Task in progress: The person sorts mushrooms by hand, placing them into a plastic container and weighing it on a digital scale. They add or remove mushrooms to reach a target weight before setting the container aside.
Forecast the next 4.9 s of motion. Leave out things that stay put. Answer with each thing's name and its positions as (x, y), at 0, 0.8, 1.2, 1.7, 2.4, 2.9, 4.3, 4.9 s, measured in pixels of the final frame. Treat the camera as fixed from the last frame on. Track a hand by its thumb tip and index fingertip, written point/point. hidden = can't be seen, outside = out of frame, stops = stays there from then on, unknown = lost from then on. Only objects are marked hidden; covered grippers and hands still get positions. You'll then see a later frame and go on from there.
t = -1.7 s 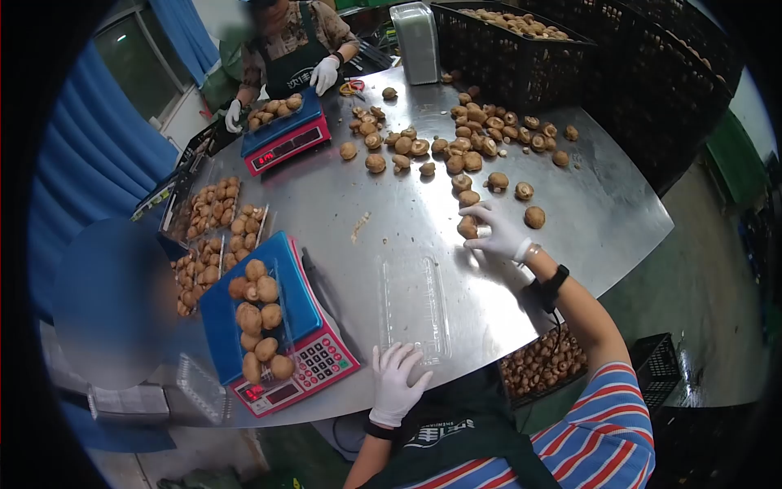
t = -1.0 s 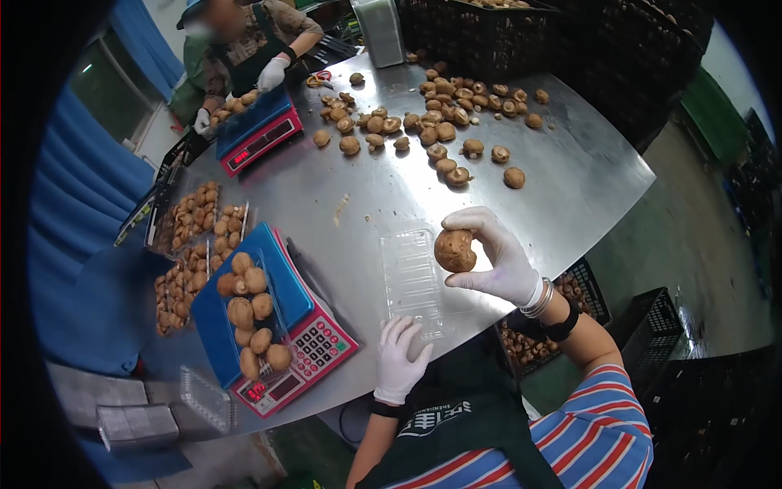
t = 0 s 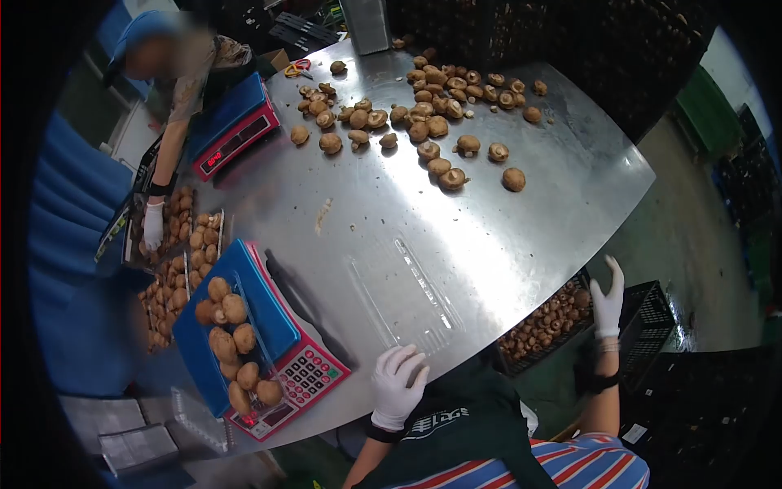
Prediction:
small brown mushroom: (439, 167) (420, 309) (408, 348) (380, 347) (414, 318) stops
brown mushroom: (453, 180) (443, 315) (465, 338) (446, 332) hidden hidden hidden hidden
brown mushroom: hidden hidden hidden hidden hidden hidden (436, 178) (450, 243)
left hand: (425, 368)/(422, 356) (406, 343)/(385, 321) (390, 354)/(410, 331) (368, 358)/(376, 336) (486, 367)/(478, 330) (407, 382)/(394, 364) (450, 360)/(413, 322) (439, 335)/(410, 296)
right hand: (595, 281)/(606, 258) (434, 319)/(417, 289) (470, 317)/(447, 308) (442, 349)/(430, 310) (563, 328)/(585, 299) (438, 119)/(448, 112) (447, 186)/(431, 157) (453, 236)/(444, 228)

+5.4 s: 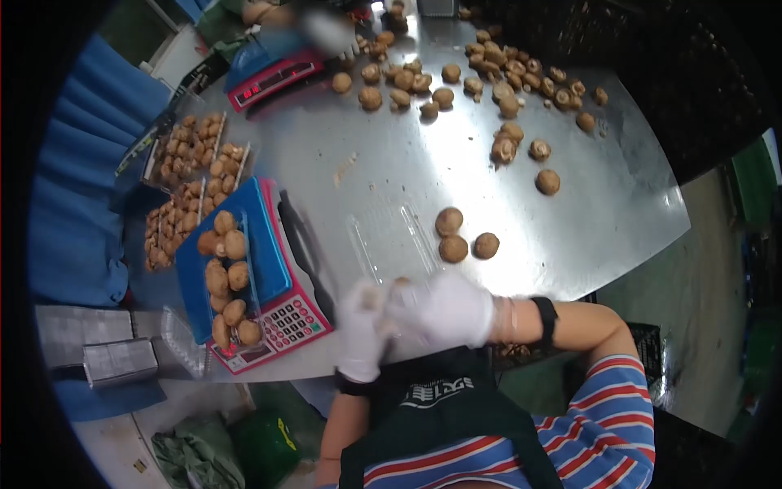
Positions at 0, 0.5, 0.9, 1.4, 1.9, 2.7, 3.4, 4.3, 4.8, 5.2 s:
round brown mushroom: (453, 248) (453, 248) (453, 248) (462, 245) (357, 234) (368, 235) (431, 224) (407, 244) (388, 258) (386, 256)
brown mushroom: (450, 221) (450, 221) (450, 221) (468, 188) (422, 202) (591, 320) hidden hidden hidden hidden
large brown mushroom: (503, 150) (503, 150) (503, 150) (503, 150) (503, 150) (503, 150) (503, 150) (503, 150) (494, 141) (508, 227)
left hand: (370, 281)/(363, 305) (384, 287)/(378, 272) (350, 266)/(339, 289) (463, 261)/(454, 234) (369, 254)/(344, 234) (371, 248)/(357, 236) (397, 278)/(392, 255) (407, 263)/(394, 223) (383, 275)/(386, 241) (379, 297)/(374, 249)
right hand: (400, 319)/(405, 316) (352, 265)/(351, 244) (462, 189)/(447, 162) (479, 194)/(466, 191) (433, 213)/(422, 197) (619, 321)/(627, 298) (505, 242)/(460, 234) (608, 300)/(602, 292) (488, 152)/(492, 126) (514, 229)/(495, 193)

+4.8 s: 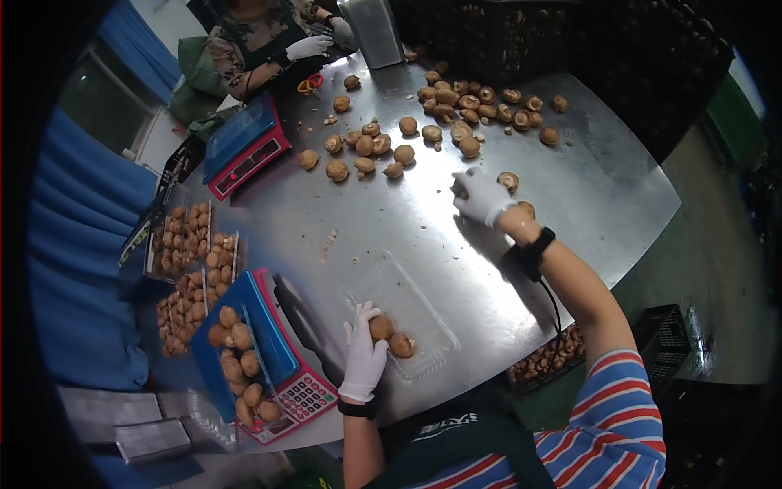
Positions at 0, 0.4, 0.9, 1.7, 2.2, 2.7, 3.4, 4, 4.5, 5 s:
large brown mushroom: (461, 187) (488, 273) (488, 270) (488, 270) (488, 270) (488, 270) (488, 270) (483, 321) hidden hidden
round brown mushroom: (475, 175) (475, 175) hidden hidden (404, 374) (365, 385) (378, 325) (364, 330) stops
pale-stemmed brown mushroom: hidden hidden hidden (395, 199) (422, 369) (380, 290) (343, 295) stops
small brown mushroom: hidden hidden hidden hidden (443, 386) (404, 298) (400, 325) (396, 346) (382, 345) (382, 345)
pale-stemmed brown mushroom: (507, 182) (507, 182) (507, 182) (507, 182) (507, 182) (507, 182) (507, 182) (507, 182) (507, 182) (483, 178)
round brown mushroom: (525, 210) (525, 210) (525, 210) (525, 210) (525, 210) (525, 210) (525, 210) (525, 210) (525, 210) (511, 245)
left hand: (380, 343)/(375, 311) (377, 364)/(363, 324) (413, 379)/(375, 353) (406, 374)/(370, 351) (416, 393)/(379, 367) (386, 393)/(348, 375) (419, 338)/(397, 305) (449, 369)/(441, 345) (428, 374)/(426, 360) (434, 373)/(426, 357)
right hand: (456, 201)/(455, 173) (493, 275)/(466, 247) (413, 189)/(404, 172) (391, 204)/(396, 194) (431, 357)/(406, 369) (382, 309)/(379, 278) (496, 286)/(511, 246) (513, 305)/(465, 308) (602, 296)/(607, 267) (470, 187)/(474, 170)

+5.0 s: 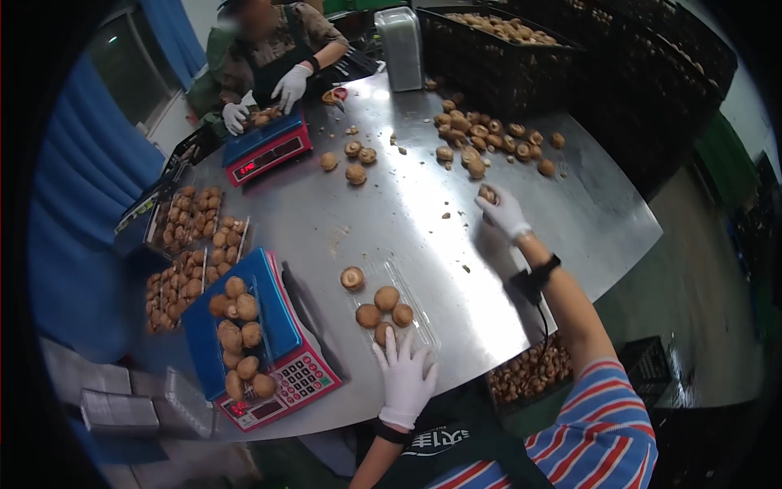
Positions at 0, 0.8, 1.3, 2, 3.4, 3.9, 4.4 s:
pale-stemmed brown mushroom: (487, 194) (385, 341) (368, 350) (395, 360) hidden hidden hidden
round brown mushroom: (504, 257) (477, 307) (446, 321) (432, 351) (430, 380) (411, 342) (412, 348)
left hand: (432, 363)/(426, 346) (400, 352)/(383, 322) (342, 355)/(378, 335) (411, 376)/(382, 335) (449, 395)/(417, 367) (411, 382)/(403, 365) (403, 380)/(400, 364)
right hand: (476, 200)/(480, 187) (488, 296)/(468, 287) (466, 298)/(427, 317) (428, 376)/(426, 325) (440, 397)/(430, 355) (417, 357)/(414, 321) (617, 153)/(597, 100)

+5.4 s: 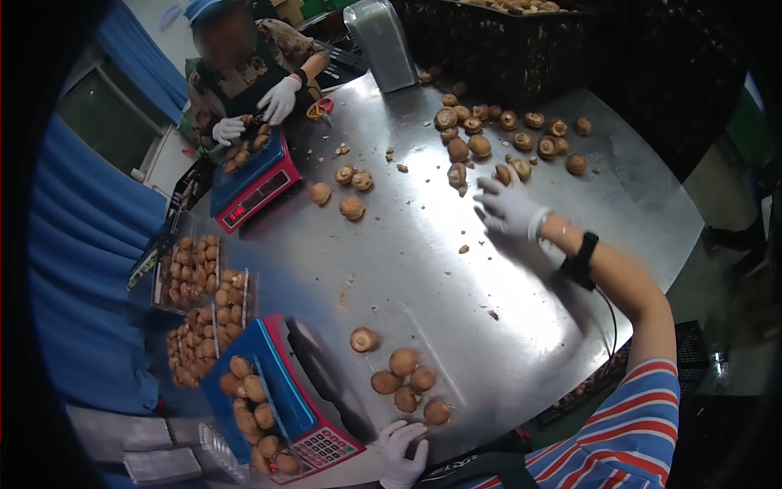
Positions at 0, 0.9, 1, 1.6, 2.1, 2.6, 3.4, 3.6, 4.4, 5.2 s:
wide tan mushroom: hidden hidden hidden hidden hidden hidden (651, 328) (654, 370) hidden hidden
brown mushroom: hidden hidden hidden hidden hidden hidden (552, 354) (560, 371) (612, 399) hidden
round brown mushroom: hidden hidden hidden hidden hidden hidden (478, 257) (478, 257) (478, 257) (491, 334)
brown mushroom: hidden (488, 249) (488, 249) (488, 249) (488, 249) (488, 249) (488, 249) (488, 249) (488, 249) (506, 306)
left hand: (423, 440)/(423, 430) outside/(381, 484) outside/(384, 486) (516, 479)/(525, 466) (520, 428)/(523, 419) (520, 422)/(521, 413) (556, 371)/(573, 343) (565, 387)/(561, 346) (580, 434)/(586, 394) (526, 391)/(519, 370)
right hand: (487, 221)/(475, 199) outside outside (709, 150)/(713, 158) (445, 120)/(455, 92) (453, 168)/(449, 154) (673, 320)/(640, 305) (655, 387)/(648, 344) (599, 411)/(604, 373) (501, 341)/(488, 319)

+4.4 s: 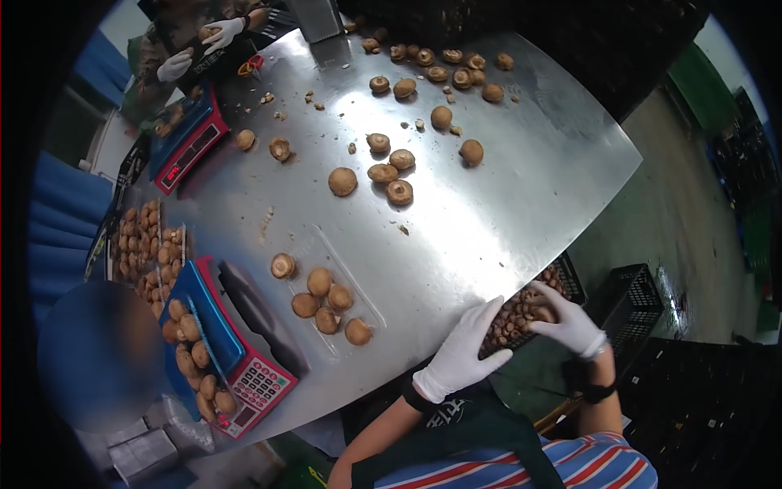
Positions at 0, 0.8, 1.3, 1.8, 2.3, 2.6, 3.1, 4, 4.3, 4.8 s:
large tan mushroom: (343, 181) (343, 181) (339, 181) (356, 216) (346, 236) (608, 257) hidden hidden hidden hidden
round brown mushroom: (382, 174) (400, 245) (440, 285) (440, 286) (441, 287) (441, 293) (434, 307) (306, 257) stops
brown mushroom: (400, 192) (400, 192) (400, 192) (400, 192) (400, 192) (400, 192) (400, 192) (400, 192) (426, 247) (559, 302)
brown mushroom: (402, 159) (407, 212) (402, 219) (402, 219) (402, 219) (402, 219) (402, 219) (402, 219) (397, 244) (485, 337)
left hand: (509, 350)/(508, 304) (444, 305)/(432, 281) (450, 299)/(424, 269) (452, 299)/(424, 269) (449, 303)/(421, 270) (459, 309)/(423, 282) (454, 321)/(420, 296) (312, 265)/(287, 247) (366, 307)/(340, 275) (485, 354)/(497, 316)
right hand: (529, 327)/(531, 288) (411, 253)/(394, 229) (341, 186)/(332, 158) (375, 176)/(334, 220) (365, 212)/(331, 225) (605, 264)/(613, 243) (456, 309)/(453, 275) (421, 241)/(433, 191) (395, 260)/(398, 234) (553, 314)/(552, 283)

